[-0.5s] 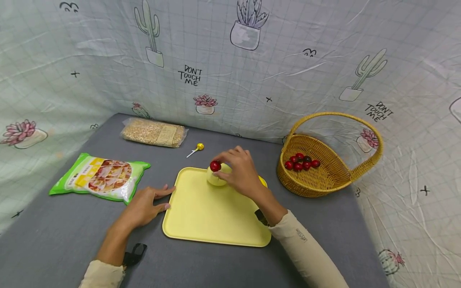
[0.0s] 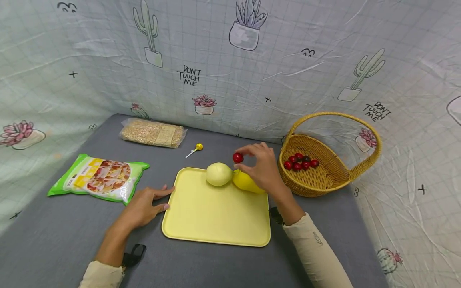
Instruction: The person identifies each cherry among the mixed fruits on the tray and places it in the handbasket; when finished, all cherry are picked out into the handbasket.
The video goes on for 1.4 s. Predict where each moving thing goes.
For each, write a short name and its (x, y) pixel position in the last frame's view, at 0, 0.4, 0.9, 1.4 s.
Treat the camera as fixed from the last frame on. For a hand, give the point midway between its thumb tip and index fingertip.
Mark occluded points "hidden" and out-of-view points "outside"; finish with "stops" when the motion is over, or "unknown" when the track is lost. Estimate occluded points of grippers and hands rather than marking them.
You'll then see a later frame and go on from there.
red cherry: (238, 158) (260, 153) (289, 154) (308, 160)
right hand: (234, 159) (257, 155) (286, 155) (306, 159)

